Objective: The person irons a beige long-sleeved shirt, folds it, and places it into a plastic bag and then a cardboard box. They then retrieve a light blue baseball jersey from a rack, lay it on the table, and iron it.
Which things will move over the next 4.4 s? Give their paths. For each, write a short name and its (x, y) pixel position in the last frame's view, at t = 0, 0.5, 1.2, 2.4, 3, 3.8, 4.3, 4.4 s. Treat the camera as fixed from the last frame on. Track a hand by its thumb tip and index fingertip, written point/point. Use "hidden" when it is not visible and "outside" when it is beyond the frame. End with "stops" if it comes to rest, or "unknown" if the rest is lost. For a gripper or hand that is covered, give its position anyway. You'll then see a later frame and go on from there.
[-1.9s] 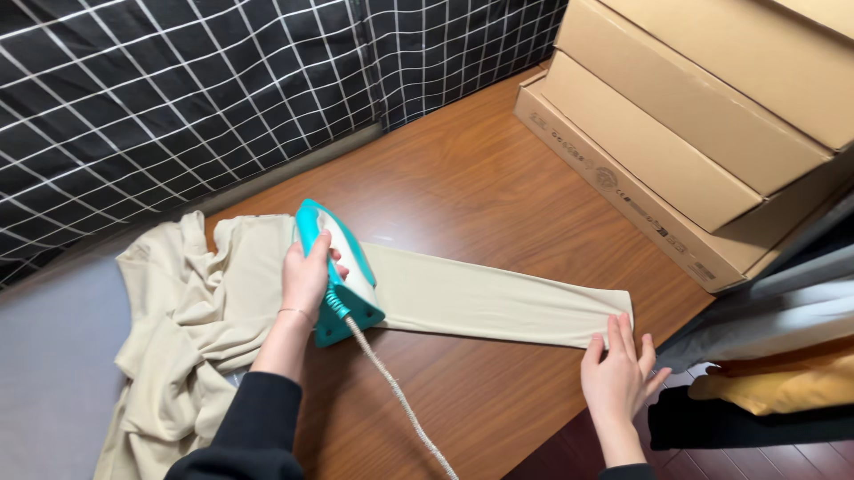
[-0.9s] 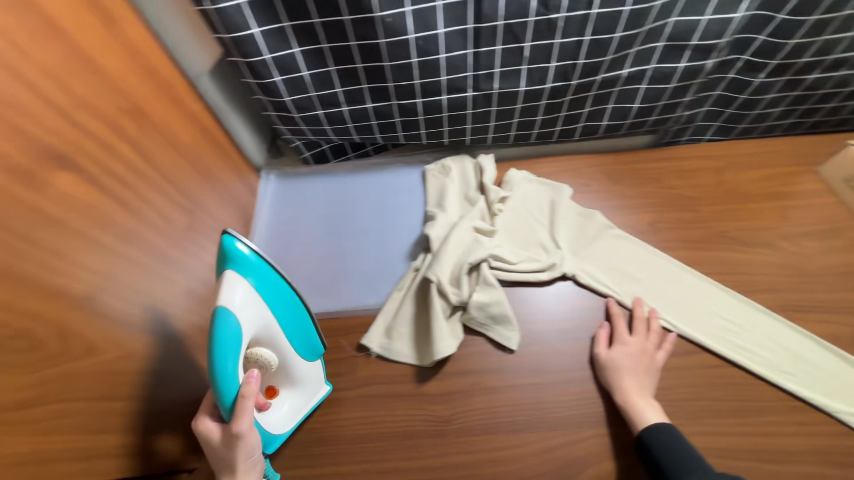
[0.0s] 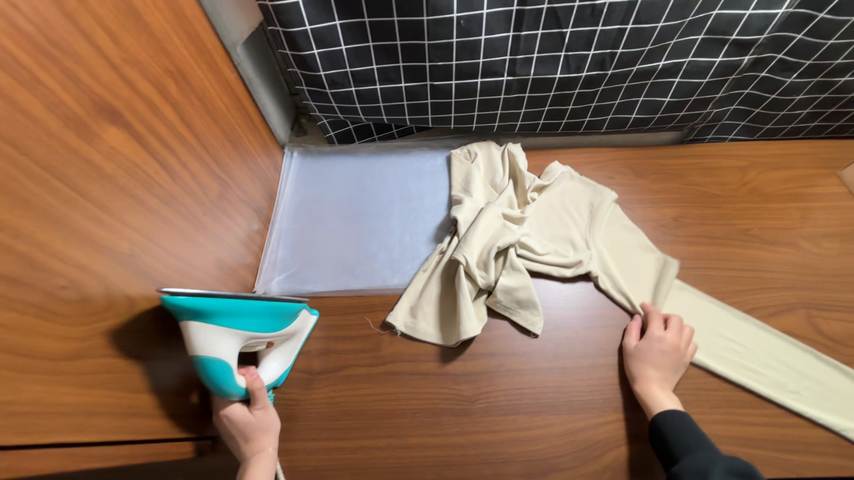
teal and white iron: (243, 339) (262, 331) stops
beige long-sleeved printed shirt: (518, 240) (582, 285) (611, 281) (613, 431) outside (682, 468) (617, 317) (614, 293)
left hand: (246, 374)/(244, 375) (426, 345)/(414, 336) (707, 302)/(693, 310) (519, 393)/(517, 377) (688, 475)/(668, 466) (590, 331)/(604, 340) (465, 214)/(456, 214) (471, 195)/(459, 199)
right hand: (634, 320)/(641, 305) (825, 374)/(818, 371) (752, 330)/(742, 325) outside/(798, 437) outside outside (785, 254)/(794, 245) (758, 224)/(764, 217)

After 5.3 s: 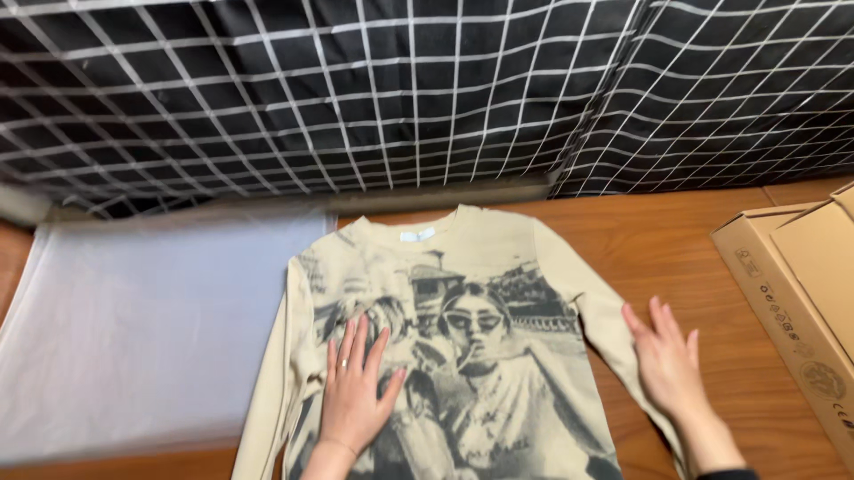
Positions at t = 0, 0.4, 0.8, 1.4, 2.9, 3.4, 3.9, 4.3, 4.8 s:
beige long-sleeved printed shirt: (447, 367) (449, 373) (441, 391) (452, 393) (456, 399) (427, 450) (442, 433) (456, 399) (443, 410)
left hand: (399, 374)/(385, 331) (276, 472)/(242, 451) (129, 424)/(123, 407) (382, 402)/(367, 361) outside/(107, 477) outside/(205, 450) (305, 432)/(376, 433) (304, 364)/(313, 352) (298, 376)/(300, 379)
right hand: (638, 329)/(620, 309) (618, 366)/(626, 341) (617, 367)/(626, 342) (547, 410)/(554, 374) (493, 382)/(493, 350) (431, 416)/(401, 415) (449, 465)/(436, 443) (574, 472)/outside outside

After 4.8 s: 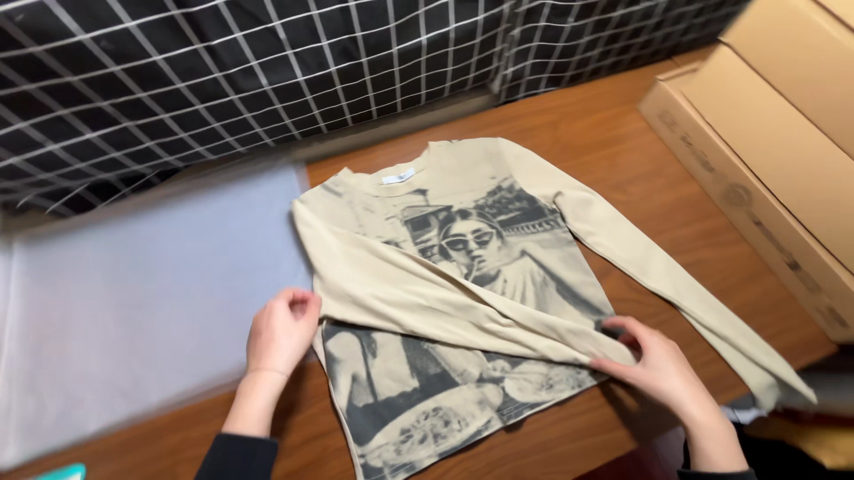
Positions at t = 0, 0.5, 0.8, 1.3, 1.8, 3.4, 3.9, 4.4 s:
beige long-sleeved printed shirt: (447, 300) (434, 296) (438, 292) (438, 293) (437, 294) (436, 294) (473, 283) (453, 285)
left hand: (311, 303)/(312, 309) (339, 259)/(317, 232) (340, 259)/(318, 230) (351, 267)/(341, 240) (515, 373)/(509, 326) (572, 342)/(565, 298) (410, 271)/(454, 273) (289, 347)/(352, 319)
right hand: (589, 368)/(598, 332) (627, 371)/(619, 341) (645, 332)/(642, 328) (623, 349)/(638, 335) (630, 351)/(643, 328) (687, 301)/(708, 292) (512, 333)/(515, 316) (541, 202)/(528, 207)

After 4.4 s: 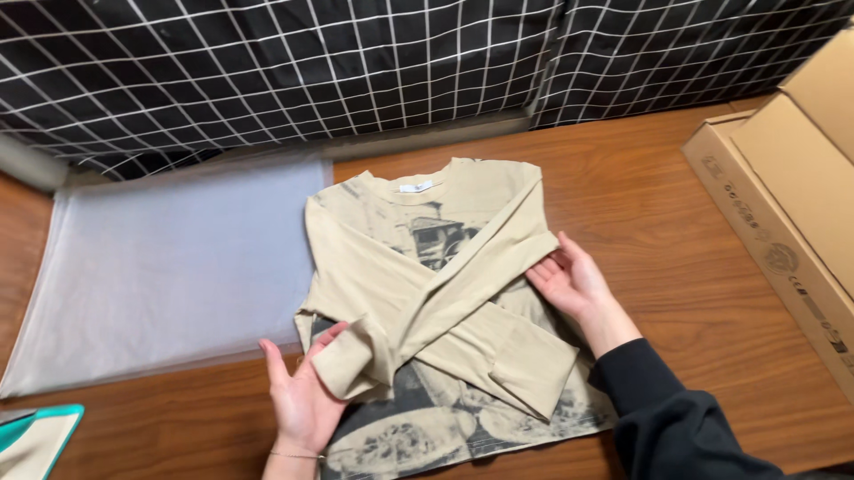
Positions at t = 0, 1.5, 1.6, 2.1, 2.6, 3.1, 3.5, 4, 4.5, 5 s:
left hand: (269, 343)/(340, 327) (316, 393)/(300, 376) (326, 383)/(312, 370) (318, 404)/(300, 424) (312, 426)/(309, 421) (302, 423)/(309, 421) (320, 424)/(317, 419) (384, 339)/(363, 329) (367, 349)/(363, 339) (370, 352)/(355, 351)
right hand: (553, 239)/(539, 242) (555, 244)/(547, 236) (555, 246)/(547, 237) (561, 248)/(563, 255) (532, 180)/(528, 172) (525, 168)/(526, 154) (475, 281)/(474, 246) (574, 297)/(573, 275) (504, 335)/(503, 336) (445, 343)/(457, 342)

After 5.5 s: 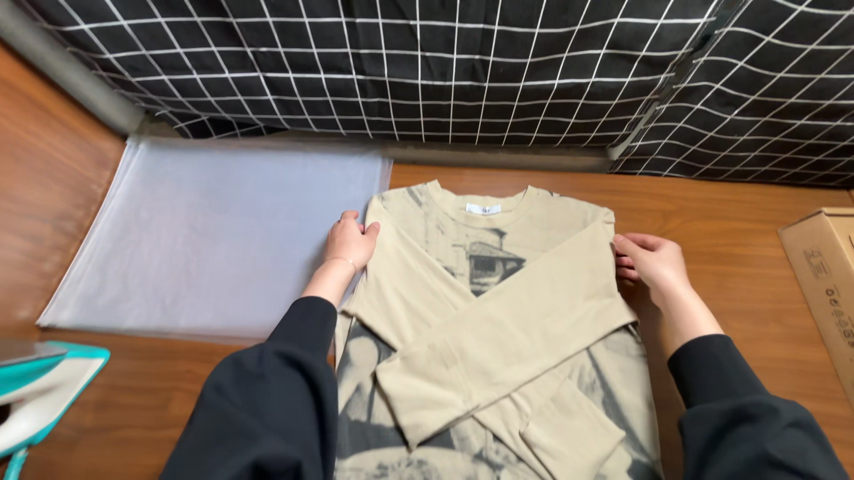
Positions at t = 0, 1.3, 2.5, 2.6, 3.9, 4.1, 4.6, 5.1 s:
beige long-sleeved printed shirt: (491, 340) (497, 395) (609, 420) (604, 423) outside outside outside outside
left hand: (377, 224)/(354, 216) (354, 399)/(347, 362) (425, 443)/(470, 419) (420, 424)/(467, 416) (455, 392)/(447, 378) (455, 425)/(468, 378) (449, 477)/(465, 424) (327, 349)/(322, 310)
right hand: (607, 242)/(621, 243) (645, 424)/(662, 393) outside outside outside outside (458, 471)/(482, 433) outside/(465, 460)

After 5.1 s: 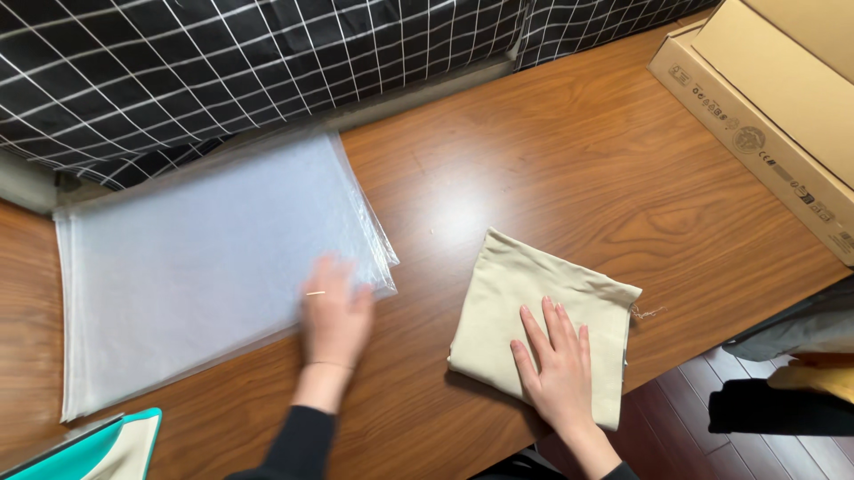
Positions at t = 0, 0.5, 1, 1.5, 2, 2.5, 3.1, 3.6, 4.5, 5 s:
beige long-sleeved printed shirt: (544, 327) (544, 327) (619, 269) (675, 228) (672, 217) (647, 207) stops
clear plastic bag: (213, 267) (214, 270) (381, 260) (387, 247) (406, 312) (386, 335) (383, 317) (378, 315) (397, 336) (417, 346)
left hand: (367, 294)/(346, 264) (284, 269)/(279, 277) (401, 146)/(423, 143) (474, 306)/(490, 255) (512, 246)/(469, 221) (467, 265)/(422, 236) (558, 333)/(574, 315) (576, 338)/(584, 326) (500, 269)/(500, 270) (426, 222)/(425, 229)
right hand: (511, 349)/(518, 314) (518, 336)/(523, 302) (576, 294)/(583, 265) (625, 249)/(636, 228) (621, 228)/(638, 210) (565, 329)/(588, 327) (563, 339)/(586, 341) (578, 341)/(581, 347) (591, 333)/(596, 335) (602, 333)/(606, 334)

